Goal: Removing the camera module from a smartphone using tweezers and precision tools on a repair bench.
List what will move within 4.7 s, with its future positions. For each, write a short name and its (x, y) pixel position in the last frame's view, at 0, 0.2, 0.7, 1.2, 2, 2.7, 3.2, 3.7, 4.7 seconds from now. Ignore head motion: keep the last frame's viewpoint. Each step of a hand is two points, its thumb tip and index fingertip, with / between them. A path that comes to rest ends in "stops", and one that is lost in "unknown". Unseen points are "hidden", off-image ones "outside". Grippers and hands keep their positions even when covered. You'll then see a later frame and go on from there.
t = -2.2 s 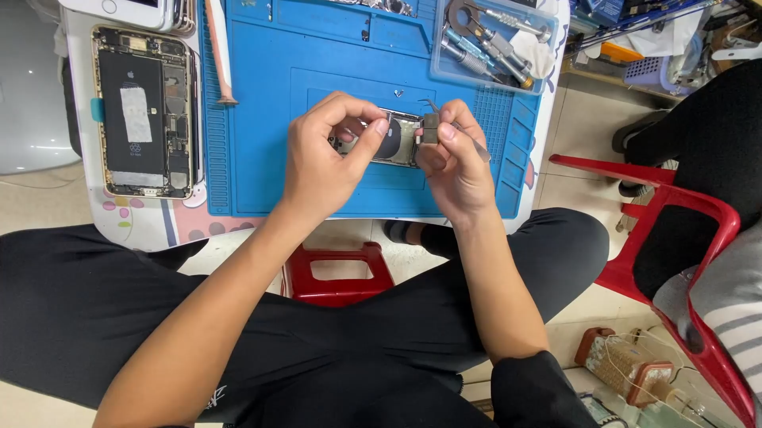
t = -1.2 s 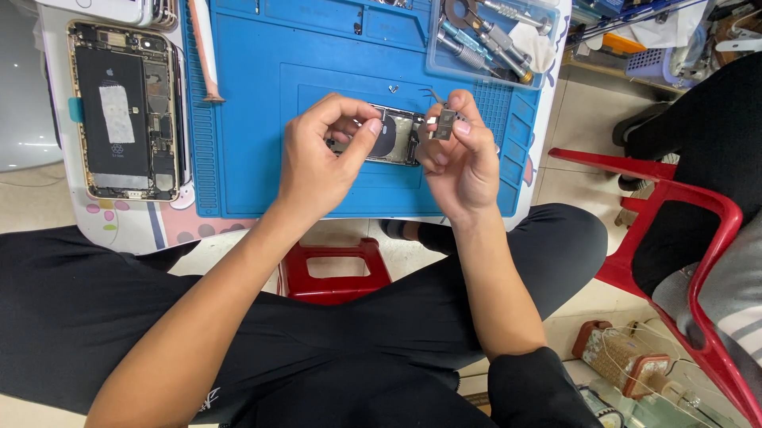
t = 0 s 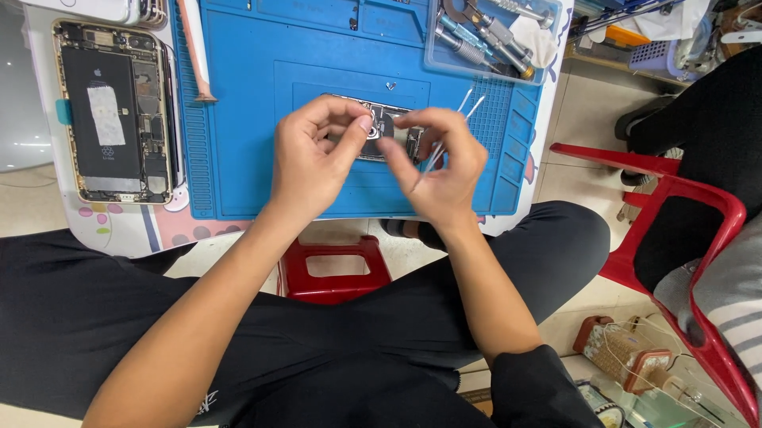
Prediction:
dual-lens camera module: (374, 126) (365, 123) (376, 125) (379, 125) (382, 137) (451, 102) (465, 96) (416, 131) (393, 134)
curved metal tweezers: (448, 134) (499, 117) (470, 122) (457, 139) (442, 142) (496, 127) (508, 123) (463, 140) (450, 153)
left hand: (365, 119)/(369, 113) (359, 112)/(365, 109) (368, 119)/(374, 116) (370, 120)/(376, 113) (378, 135)/(382, 131) (298, 72)/(299, 73) (299, 80)/(306, 73) (303, 75)/(306, 72) (300, 94)/(300, 66)
right hand: (383, 135)/(407, 123) (476, 84)/(485, 83) (450, 97)/(445, 91) (385, 152)/(425, 116) (385, 134)/(386, 141) (464, 97)/(468, 96) (477, 93)/(482, 91) (429, 128)/(432, 128) (401, 136)/(405, 138)

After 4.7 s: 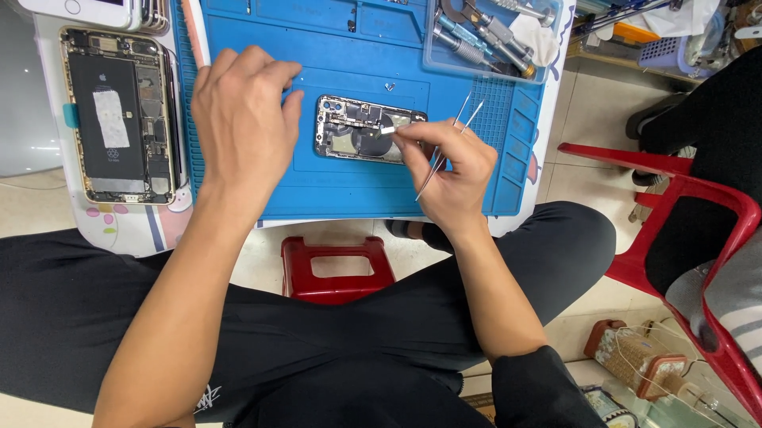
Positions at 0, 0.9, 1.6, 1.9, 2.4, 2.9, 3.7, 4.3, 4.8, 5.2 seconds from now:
dual-lens camera module: (388, 131) (364, 117) (362, 115) (342, 97) (307, 63) (274, 46) (288, 71) (306, 79) (276, 53) (310, 85)
curved metal tweezers: (445, 150) (520, 81) (536, 74) (485, 111) (449, 116) (557, 92) (419, 125) (433, 102) (417, 107) (416, 109)
opened phone chassis with round charging coil: (370, 130) (370, 130) (370, 130) (370, 130) (373, 156) (442, 78) (346, 148) (353, 156) stops
left hand: (298, 93)/(297, 66) (357, 121)/(365, 106) (352, 117)/(356, 111) (338, 99)/(343, 94) (301, 68)/(308, 60) (265, 53)/(274, 38) (296, 63)/(299, 66) (316, 74)/(304, 76) (290, 58)/(280, 41) (336, 94)/(319, 70)
right hand: (397, 133)/(400, 135) (485, 80)/(487, 63) (506, 75)/(501, 67) (427, 121)/(449, 95) (411, 159)/(430, 157) (482, 100)/(505, 128) (385, 160)/(393, 158) (427, 111)/(416, 80) (411, 111)/(414, 88) (410, 111)/(417, 107)

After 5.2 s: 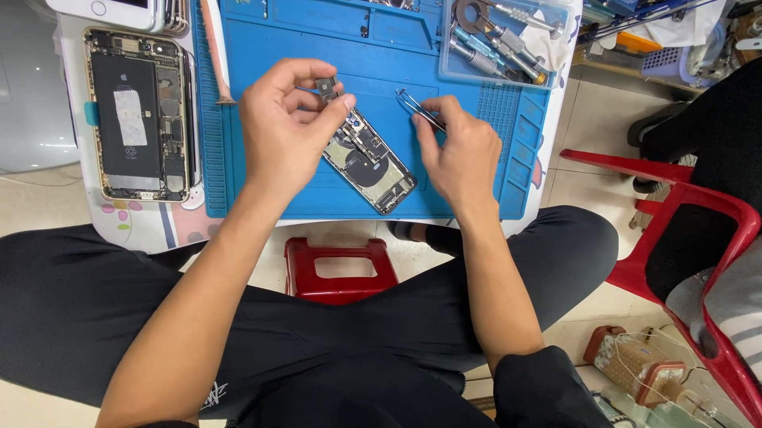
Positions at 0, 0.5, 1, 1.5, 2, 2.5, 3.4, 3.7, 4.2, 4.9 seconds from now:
dual-lens camera module: (326, 89) (345, 99) (354, 105) (369, 123) (397, 155) (405, 164) (406, 162) (398, 153) (403, 148) (411, 156)
curved metal tweezers: (426, 114) (422, 111) (419, 99) (540, 111) (432, 154) (433, 159) (460, 148) (456, 144) (461, 141) (460, 161)
tiny silver metal bracket: (399, 92) (395, 88) (387, 60) stops
left hand: (350, 98)/(335, 75) (355, 109)/(353, 80) (346, 100)/(365, 93) (361, 112)/(380, 104) (386, 145)/(404, 126) (399, 166)/(406, 123) (401, 166)/(406, 149) (394, 155)/(399, 131) (397, 164)/(403, 118) (407, 169)/(412, 159)
right hand: (420, 116)/(427, 112) (417, 110)/(420, 112) (410, 94)/(419, 76) (556, 109)/(546, 80) (398, 165)/(419, 147) (403, 173)/(419, 157) (424, 142)/(442, 141) (410, 146)/(424, 133) (404, 152)/(434, 138) (417, 166)/(442, 156)

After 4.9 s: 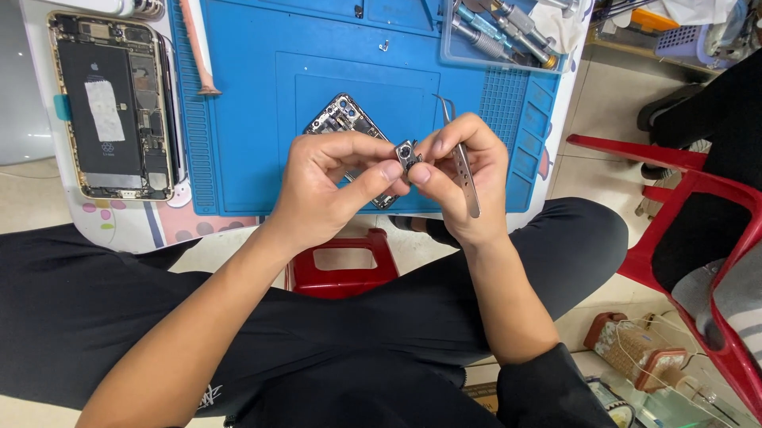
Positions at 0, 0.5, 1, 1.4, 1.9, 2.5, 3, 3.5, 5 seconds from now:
dual-lens camera module: (407, 155) (400, 165) (392, 173) (389, 178) (378, 168) (392, 176) (388, 172) stops
curved metal tweezers: (461, 159) (460, 167) (532, 148) (498, 145) (437, 152) (445, 171) (438, 174) stops
left hand: (403, 170)/(409, 159) (403, 183)/(409, 136) (388, 179)/(400, 157) (383, 172)/(407, 161) (368, 161)/(399, 151) (387, 169)/(409, 150) (382, 169)/(406, 152) (383, 167)/(403, 153) (385, 165)/(402, 146)
right hand: (415, 165)/(442, 154) (410, 183)/(440, 164) (526, 152)/(493, 86) (490, 169)/(496, 140) (436, 166)/(465, 106) (425, 169)/(429, 163) (421, 171)/(424, 170) (417, 170)/(420, 170) (417, 165)/(417, 167)

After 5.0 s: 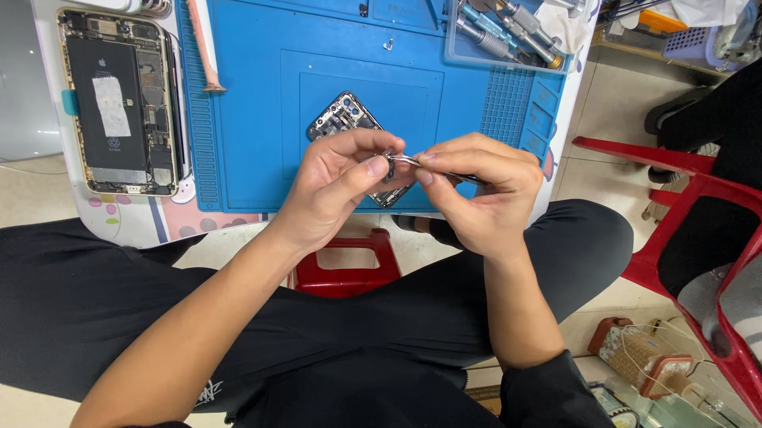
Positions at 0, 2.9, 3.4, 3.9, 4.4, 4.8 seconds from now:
dual-lens camera module: (389, 166) (372, 116) (389, 121) (378, 114) (384, 123) (393, 108)
curved metal tweezers: (438, 170) hidden (452, 118) (423, 101) (432, 107) (439, 86)
left hand: (388, 162)/(405, 144) (365, 113)/(370, 105) (384, 133)/(384, 108) (371, 127)/(374, 104) (372, 131)/(381, 109) (390, 138)/(386, 96)
right hand: (420, 163)/(420, 164) outside (418, 108)/(409, 104) (395, 114)/(394, 116) (395, 120)/(393, 119) (404, 104)/(403, 111)

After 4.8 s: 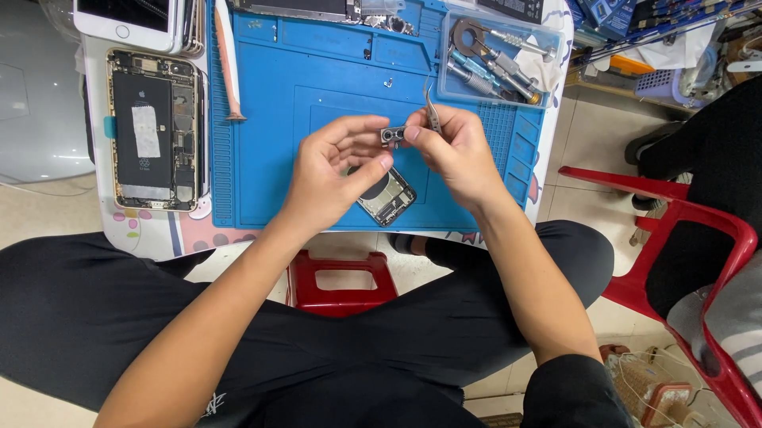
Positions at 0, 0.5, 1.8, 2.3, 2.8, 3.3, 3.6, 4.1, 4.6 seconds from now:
dual-lens camera module: (394, 134) (380, 139) (414, 87) stops
curved metal tweezers: (433, 117) (416, 141) (438, 71) (439, 74) stops
left hand: (392, 159)/(388, 124) (373, 136)/(374, 126) (373, 168)/(372, 137) (373, 172)/(374, 139) (380, 157)/(375, 130) (414, 137)/(409, 93) (409, 132)/(408, 93) (406, 128)/(403, 94) (402, 120)/(401, 103)
right hand: (403, 131)/(402, 137) (386, 154)/(388, 148) (410, 105)/(422, 67) (414, 105)/(426, 70) (412, 100)/(426, 69) (412, 98)/(430, 71) (412, 99)/(430, 72) (415, 99)/(430, 73) (419, 92)/(425, 75)

